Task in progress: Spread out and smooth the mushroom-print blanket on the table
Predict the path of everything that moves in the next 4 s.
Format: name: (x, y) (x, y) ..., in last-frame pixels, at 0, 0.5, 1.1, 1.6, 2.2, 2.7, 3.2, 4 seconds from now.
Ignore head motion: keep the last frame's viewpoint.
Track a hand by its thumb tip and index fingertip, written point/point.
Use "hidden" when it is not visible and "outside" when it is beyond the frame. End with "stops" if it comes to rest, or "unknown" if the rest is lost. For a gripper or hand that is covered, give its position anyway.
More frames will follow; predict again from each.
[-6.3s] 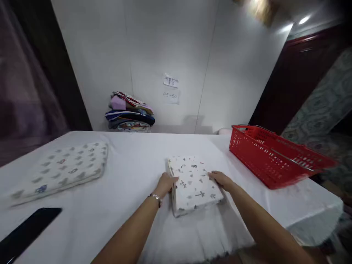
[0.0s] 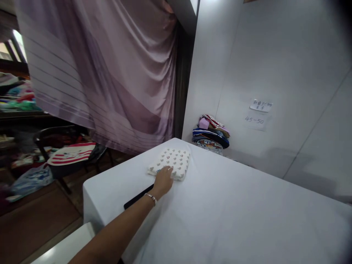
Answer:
white mushroom-print blanket: (172, 161) (174, 157) outside outside (227, 207) (227, 207) (243, 252) (251, 207)
left hand: (171, 180)/(175, 171) (177, 165)/(180, 163) outside (231, 224)/(226, 220) (217, 171)/(210, 163) (212, 180)/(210, 180) (240, 244)/(240, 242) (207, 162)/(202, 161)

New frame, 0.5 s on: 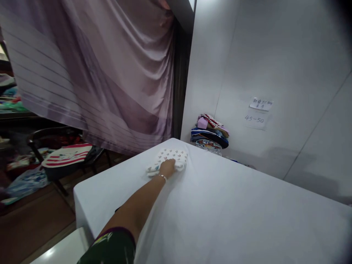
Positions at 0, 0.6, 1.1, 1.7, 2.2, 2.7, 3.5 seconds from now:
white mushroom-print blanket: (170, 159) outside outside (225, 211) (225, 212) outside (250, 213)
left hand: (173, 167)/(177, 165) outside (228, 231)/(224, 226) (215, 174)/(208, 165) (210, 183)/(208, 183) (237, 259)/(237, 255) (204, 164)/(199, 163)

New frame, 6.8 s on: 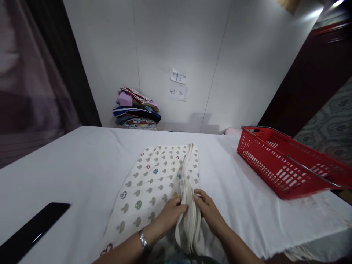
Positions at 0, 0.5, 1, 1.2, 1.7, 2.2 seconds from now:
left hand: (189, 208)/(193, 208) (181, 203)/(184, 196) unknown
right hand: (194, 195)/(190, 194) (204, 199)/(201, 187) (188, 205)/(189, 184) (186, 206)/(186, 187) (183, 210)/(185, 190) (187, 209)/(189, 189)

